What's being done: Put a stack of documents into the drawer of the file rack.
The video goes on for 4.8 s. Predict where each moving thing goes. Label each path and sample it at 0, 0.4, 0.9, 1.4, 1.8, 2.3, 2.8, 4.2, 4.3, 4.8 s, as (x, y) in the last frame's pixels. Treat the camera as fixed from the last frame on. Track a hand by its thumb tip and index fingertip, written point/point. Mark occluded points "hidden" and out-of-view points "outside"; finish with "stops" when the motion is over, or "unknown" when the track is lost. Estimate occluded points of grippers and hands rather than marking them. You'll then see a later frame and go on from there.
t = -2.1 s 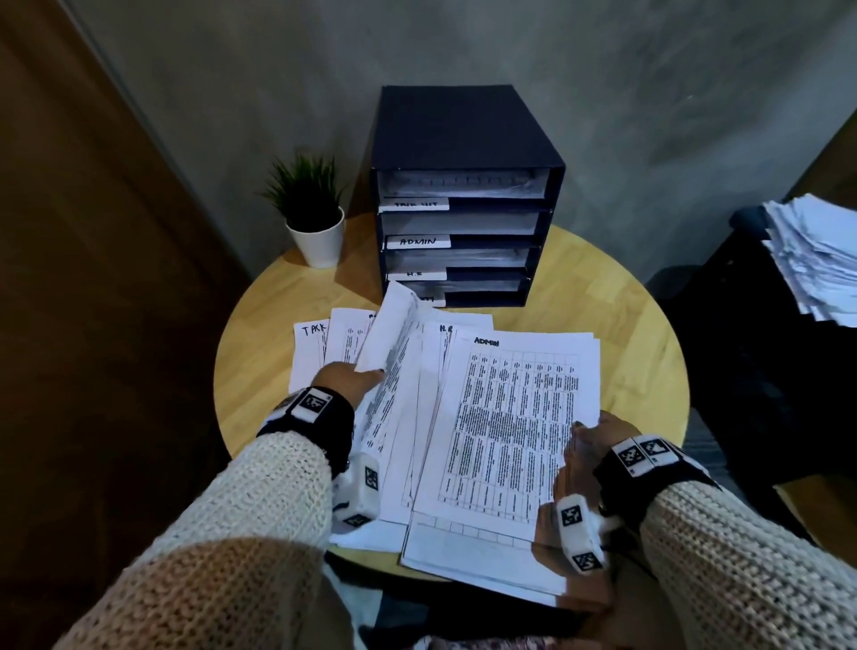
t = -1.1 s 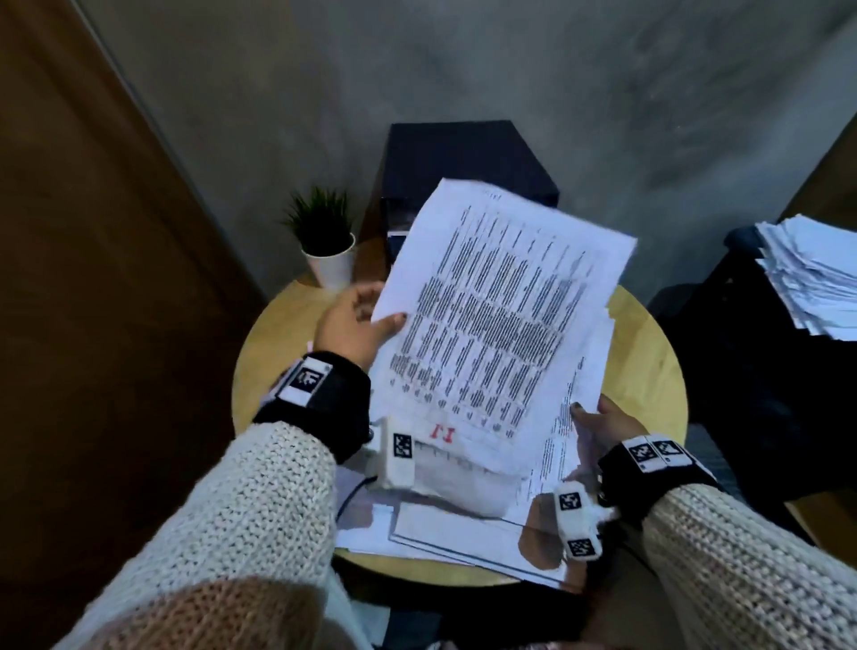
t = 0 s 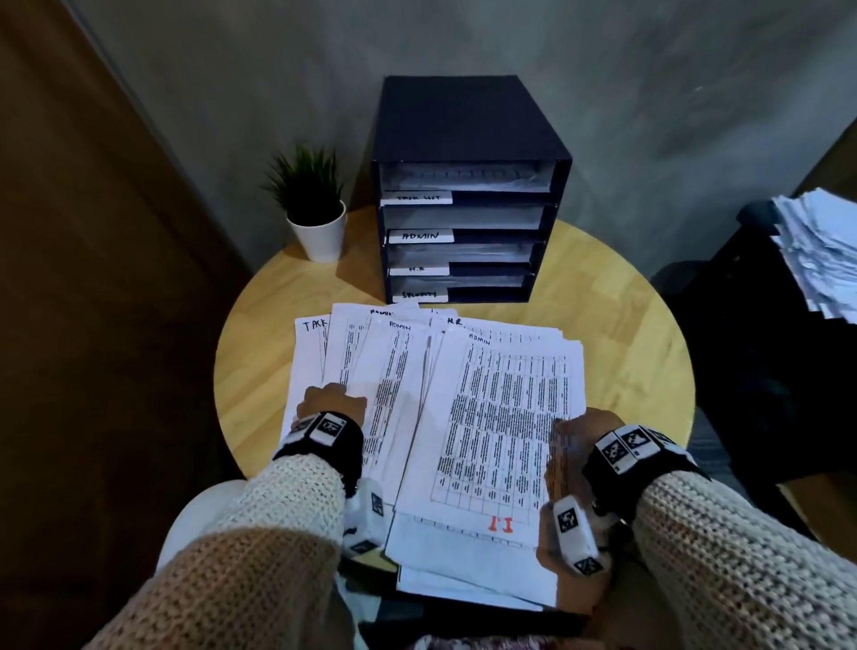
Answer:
stack of documents marked ADMIN: (495, 453) (497, 453) (499, 451) (497, 451) (499, 451) (502, 451) (493, 431) (534, 448) (535, 448) (510, 446)
printed sheet with red TASK LIST mark: (395, 402) (390, 378) (380, 394) (396, 372) (394, 370) (423, 255) (489, 408) (529, 421) (531, 420) (513, 419)
left hand: (357, 399)/(341, 386) (361, 388)/(354, 372) (345, 377)/(351, 350) (394, 376)/(382, 374) (365, 366)/(367, 367) (368, 263)/(357, 234) (418, 391)/(404, 375) (465, 407)/(468, 400) (472, 407)/(482, 412) (424, 414)/(441, 417)
right hand: (555, 424)/(560, 422) (563, 414)/(580, 427) (567, 410)/(582, 433) (566, 415)/(579, 431) (562, 426)/(581, 444) (569, 428)/(577, 417) (567, 414)/(562, 398) (604, 420)/(611, 429) (599, 424)/(610, 433) (579, 419)/(587, 425)

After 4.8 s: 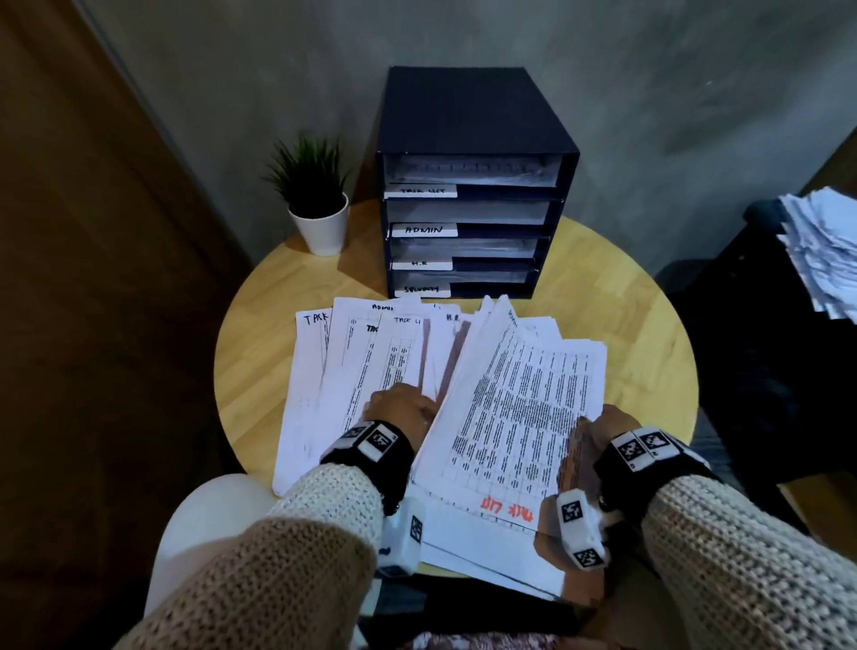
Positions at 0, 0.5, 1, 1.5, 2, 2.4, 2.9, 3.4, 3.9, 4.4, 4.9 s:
stack of documents marked ADMIN: (512, 442) (507, 447) (498, 438) (506, 434) (470, 428) (484, 445) stops
documents marked TASK LIST: (348, 389) (348, 389) (348, 389) (348, 389) (348, 389) (348, 389) (368, 383) (366, 383) (369, 374) (370, 391) (396, 352)
printed sheet headed ADMIN: (431, 369) (424, 373) (404, 319) (443, 327) (465, 418) (482, 440) stops
left hand: (426, 410)/(443, 413) (417, 386)/(396, 388) (349, 295)/(348, 292) (355, 296)/(356, 296) (395, 375)/(379, 373) (374, 383)/(354, 382) (338, 368)/(355, 380) (367, 375)/(324, 373) (384, 379)/(390, 348) (338, 382)/(331, 389) (395, 381)/(397, 375)
right hand: (581, 417)/(589, 423) (576, 411)/(583, 417) (563, 418)/(570, 421) (561, 379)/(559, 369) (559, 378)/(546, 392) (551, 406)/(565, 396) (554, 408)/(571, 413) (539, 399)/(561, 415) (556, 404)/(571, 413) (557, 409)/(558, 418) (555, 405)/(572, 410)

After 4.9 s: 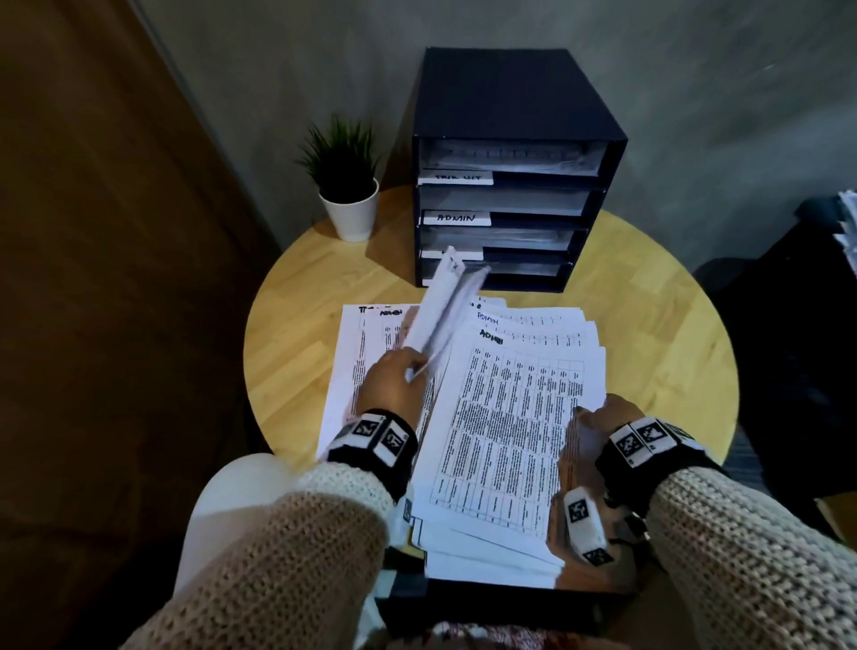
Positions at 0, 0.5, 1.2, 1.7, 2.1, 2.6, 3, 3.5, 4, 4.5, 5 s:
stack of documents marked ADMIN: (509, 442) (511, 440) (519, 431) (502, 431) (497, 420) (501, 410) (499, 410) (508, 433) stops
documents marked TASK LIST: (428, 342) (409, 366) (365, 356) (365, 356) (365, 356) (365, 356) (365, 356) (365, 356) (396, 380) (409, 376) (413, 378)
printed sheet headed ADMIN: (375, 348) (422, 298) (383, 212) (464, 388) (488, 385) (492, 382) (494, 385) (508, 410) stops
left hand: (422, 371)/(424, 365) (384, 342)/(387, 346) (298, 201)/(299, 199) (394, 376)/(382, 380) (421, 395)/(404, 374) (418, 404)/(412, 359) (442, 384)/(416, 352) (374, 378)/(364, 370) (356, 384)/(339, 388) (385, 367)/(394, 349) (384, 367)/(397, 333)
right hand: (585, 403)/(601, 409) (587, 404)/(594, 415) (594, 400)/(600, 394) (589, 394)/(595, 393) (580, 402)/(575, 394) (590, 392)/(586, 385) (576, 384)/(565, 380) (580, 414)/(598, 416) (573, 406)/(597, 417) stops

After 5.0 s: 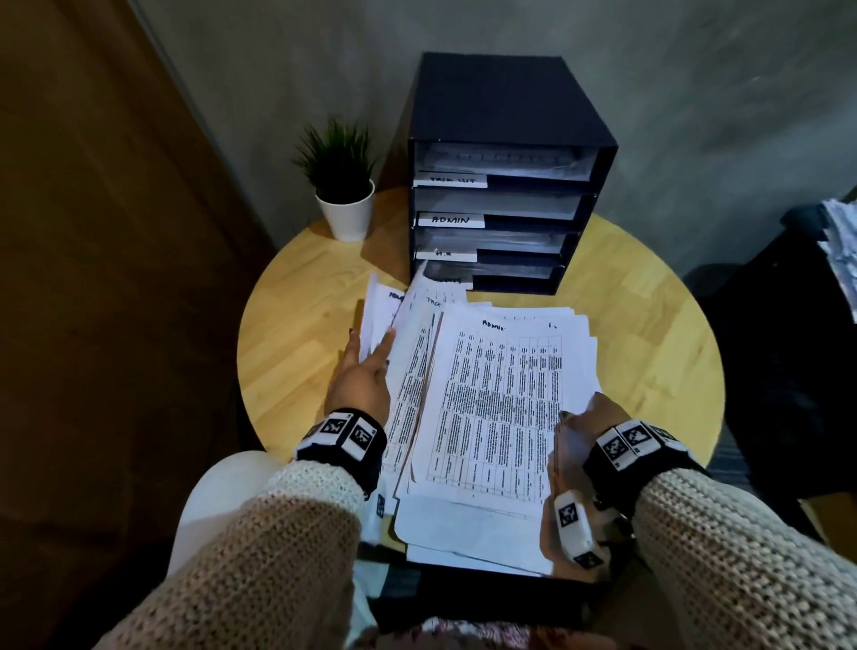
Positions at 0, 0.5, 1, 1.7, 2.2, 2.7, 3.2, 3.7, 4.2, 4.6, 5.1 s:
stack of documents marked ADMIN: (501, 432) (501, 430) (501, 429) (501, 429) (497, 446) (480, 384) (441, 325) (482, 300) (485, 345) (488, 332) (479, 329)
documents marked TASK LIST: (406, 375) (402, 370) (414, 376) (410, 447) stops
printed sheet headed ADMIN: (388, 315) (388, 315) (375, 336) (378, 255) (517, 300) (508, 384) (445, 322) (483, 311) (487, 364) (486, 343) (480, 331)
left hand: (377, 367)/(391, 332) (358, 348)/(361, 353) (391, 369)/(364, 358) (312, 268)/(317, 266) (381, 255)/(378, 253) (423, 350)/(381, 322) (366, 327)/(350, 323) (404, 328)/(392, 309) (381, 365)/(373, 341) (392, 325)/(379, 303) (374, 320)/(363, 300)
right hand: (564, 410)/(584, 415) (565, 409)/(586, 415) (562, 411)/(584, 414) (569, 416)/(589, 397) (573, 382)/(579, 370) (565, 358)/(552, 340) (588, 347)/(558, 344) (582, 341)/(585, 351) (572, 357)/(592, 349) (581, 352)/(596, 347) (574, 343)/(587, 335)

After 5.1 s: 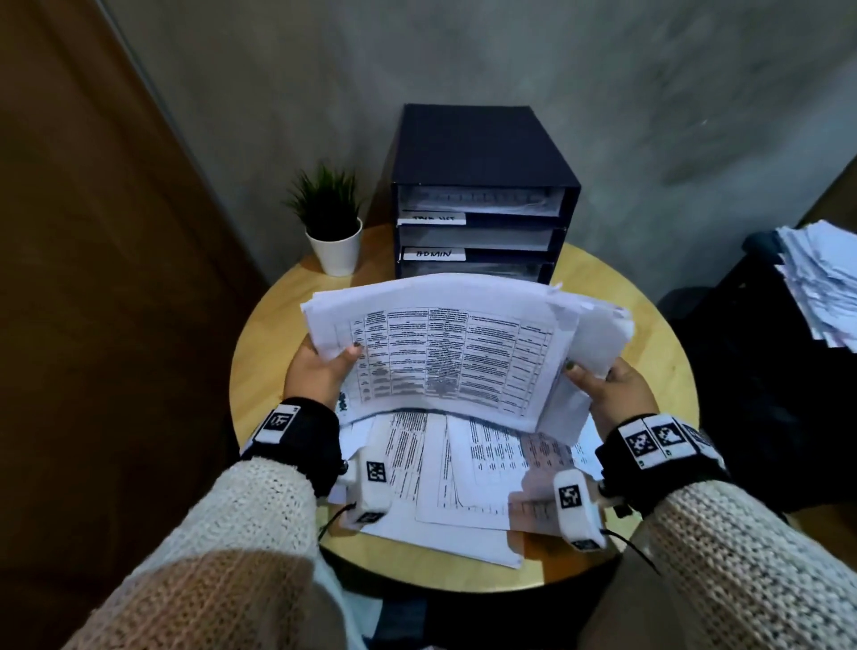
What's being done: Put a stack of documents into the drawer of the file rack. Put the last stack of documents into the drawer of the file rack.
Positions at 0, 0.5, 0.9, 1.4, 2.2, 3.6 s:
stack of documents marked ADMIN: (462, 355) (464, 362) (450, 339) (481, 347) (477, 287) (478, 237)
printed sheet headed ADMIN: (449, 355) (450, 362) (436, 336) (477, 330) (477, 275) hidden
left hand: (362, 350)/(352, 331) (374, 360)/(367, 353) (367, 309)/(363, 280) (404, 321)/(348, 257) (418, 324)/(418, 317) (429, 268)/(432, 251)
right hand: (550, 366)/(562, 358) (555, 350)/(555, 357) (529, 321)/(532, 291) (558, 357)/(551, 348) (531, 286)/(535, 294) (520, 259)/(516, 253)

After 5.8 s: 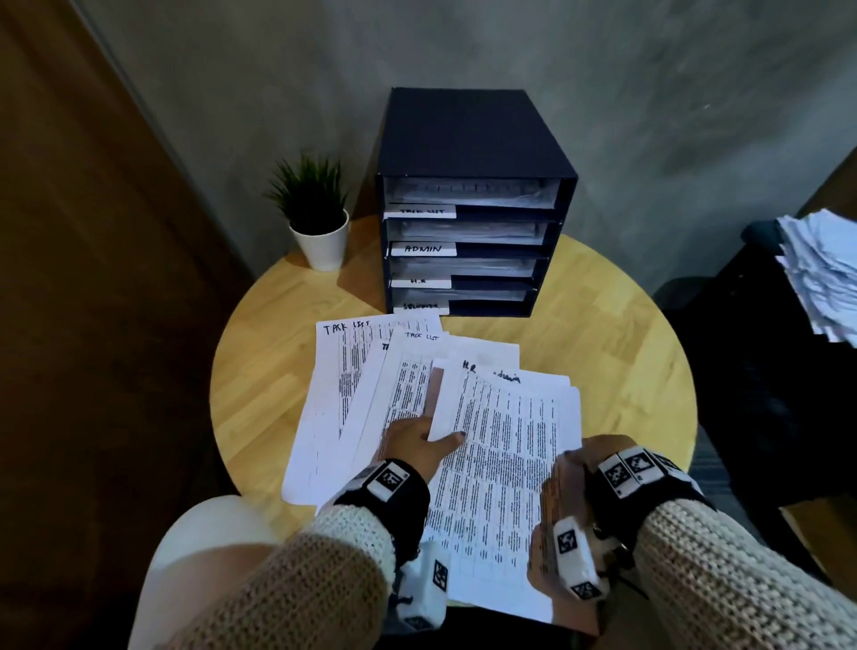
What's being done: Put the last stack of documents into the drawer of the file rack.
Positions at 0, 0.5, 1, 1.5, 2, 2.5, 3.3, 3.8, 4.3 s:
stack of documents marked H.R.: (506, 476) (492, 472) (491, 471) (487, 472) (492, 468) (486, 469) (467, 386) (474, 389) (463, 357)
documents marked TASK LIST: (368, 409) (368, 409) (374, 402) (376, 411) (402, 385) (388, 405) (364, 380) stops
left hand: (462, 432)/(453, 433) (391, 414)/(378, 397) (372, 401)/(366, 398) (342, 401)/(323, 400) (401, 400)/(413, 396) (361, 412)/(343, 407) (407, 396)/(392, 385) (417, 395)/(413, 348) (370, 378)/(370, 349)

